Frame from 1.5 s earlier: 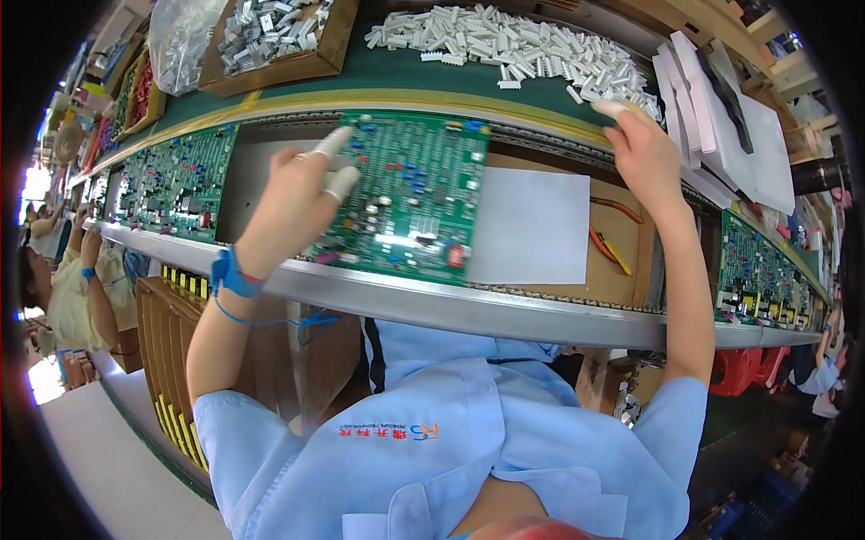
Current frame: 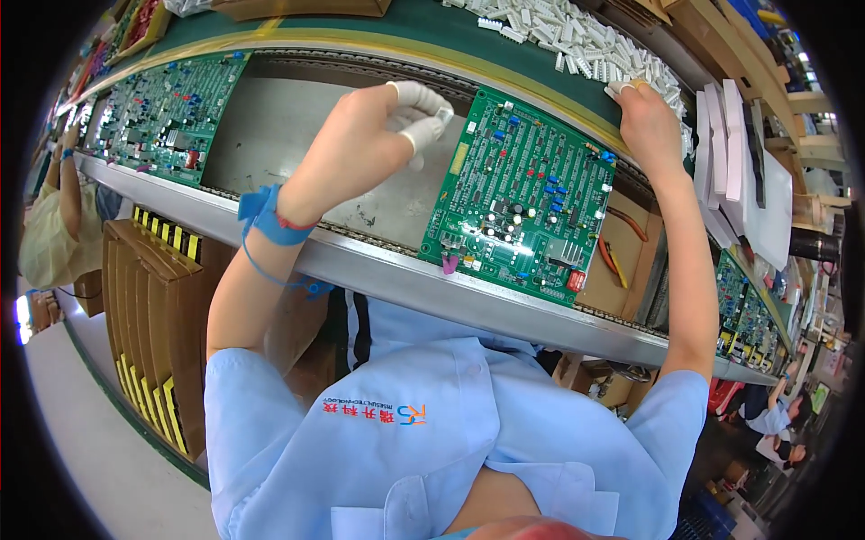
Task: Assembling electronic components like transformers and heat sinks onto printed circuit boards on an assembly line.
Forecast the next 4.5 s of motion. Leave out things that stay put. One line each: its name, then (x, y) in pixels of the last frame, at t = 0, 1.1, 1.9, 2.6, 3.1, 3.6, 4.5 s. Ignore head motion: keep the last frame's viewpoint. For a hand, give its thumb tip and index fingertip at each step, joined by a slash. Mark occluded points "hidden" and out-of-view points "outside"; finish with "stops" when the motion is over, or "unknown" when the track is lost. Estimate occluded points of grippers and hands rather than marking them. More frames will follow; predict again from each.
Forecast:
green printed circuit board: (192, 116) (192, 116) (192, 116) (199, 115) (306, 131) (390, 161) (375, 153)
long white pin connector: (614, 92) (525, 110) (539, 120) stops
small white connector: (443, 116) (438, 214) (441, 218) (455, 233) stops
long white pin connector: hidden hidden hidden (566, 59) (578, 56) (557, 56) (365, 62)
left hand: (440, 123)/(442, 114) (430, 222)/(412, 220) (428, 223)/(397, 219) (177, 106)/(183, 90) (256, 118)/(265, 94) (394, 78)/(403, 69) (328, 15)/(318, 17)
right hand: (614, 97)/(618, 93) (553, 111)/(551, 111) (581, 59)/(586, 48) (585, 68)/(582, 56) (588, 69)/(579, 53) (558, 59)/(562, 54) (390, 52)/(389, 53)

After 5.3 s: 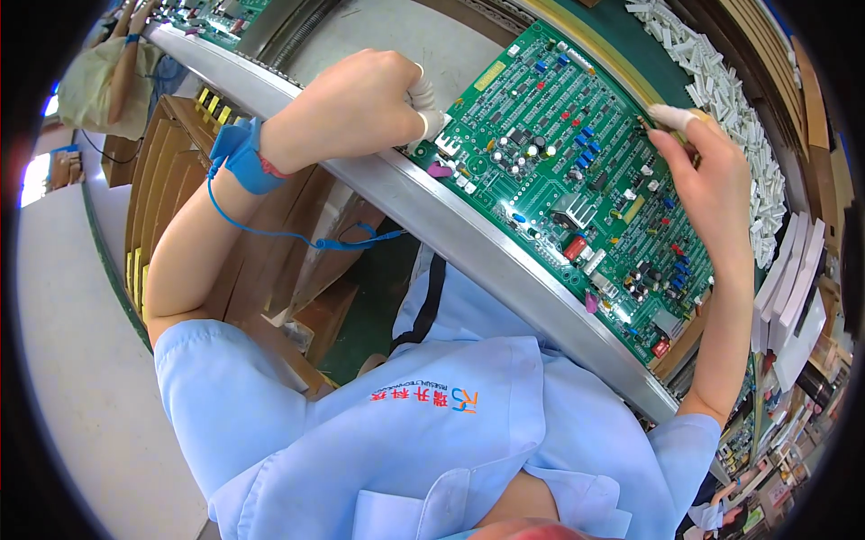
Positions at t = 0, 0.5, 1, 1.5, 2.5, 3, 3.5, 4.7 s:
small black transformer: hidden hidden hidden hidden hidden (701, 298) (636, 283) (657, 292)
silver aluminium heat sink: hidden hidden hidden hidden hidden hidden (657, 188) (622, 272)
left hand: (423, 121)/(405, 116) (410, 112)/(404, 105) (409, 104)/(381, 110) outside unknown
right hand: (660, 135)/(658, 115) (717, 206)/(720, 186) (780, 294)/(785, 282) (801, 322)/(815, 314) (810, 283)/(820, 277) (696, 313)/(715, 280) (629, 295)/(643, 273) (690, 306)/(709, 279)

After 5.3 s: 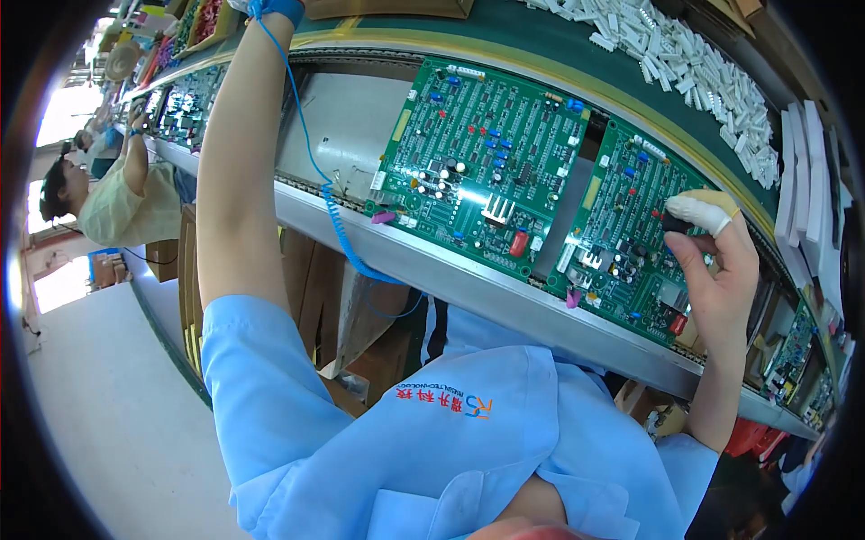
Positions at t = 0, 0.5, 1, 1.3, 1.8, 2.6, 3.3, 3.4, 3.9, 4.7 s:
small black transformer: (676, 223) (473, 158) (412, 163) (416, 169) (423, 176) stops
silver aluminium heat sink: hidden hidden hidden (354, 112) (382, 163) (397, 184) stops
right hand: (675, 237)/(676, 207) (507, 164)/(477, 140) (430, 166)/(402, 147) (436, 171)/(418, 148) (625, 182)/(613, 134) (684, 197)/(685, 160) (766, 145)/(769, 119) (782, 124)/(785, 100) unknown

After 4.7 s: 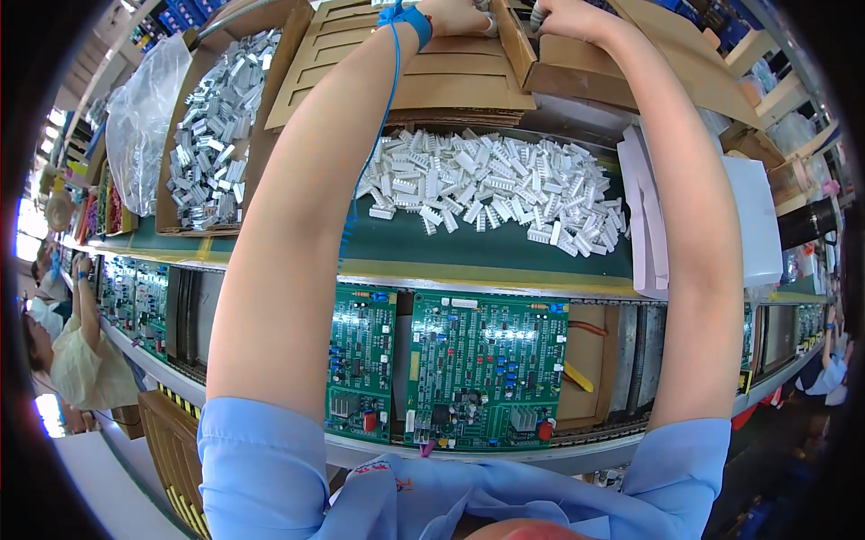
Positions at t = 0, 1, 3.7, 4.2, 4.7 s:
white rectangular component: hidden hidden hidden (403, 430) (480, 438)
right hand: (541, 34)/(534, 31) outside (480, 435)/(467, 428) (475, 435)/(472, 420) (543, 415)/(533, 393)

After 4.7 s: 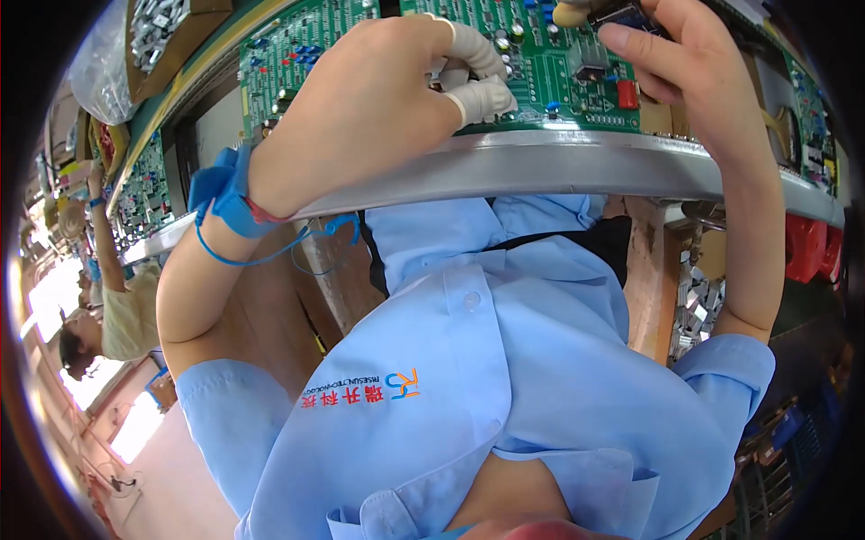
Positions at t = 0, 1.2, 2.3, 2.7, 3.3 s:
dark cylindrical capacitor: (619, 19) (672, 96) (486, 44) (276, 142) (286, 142)
white rectangular component: (506, 103) (510, 110) (491, 118) hidden hidden
left hand: (477, 93)/(463, 86) (523, 128)/(524, 106) (272, 60)/(290, 38) (171, 150)/(202, 161) (188, 163)/(194, 146)
right hand: (584, 25)/outside (630, 20)/(602, 24) (496, 38)/(461, 19) (290, 142)/(273, 128) (298, 138)/(281, 134)

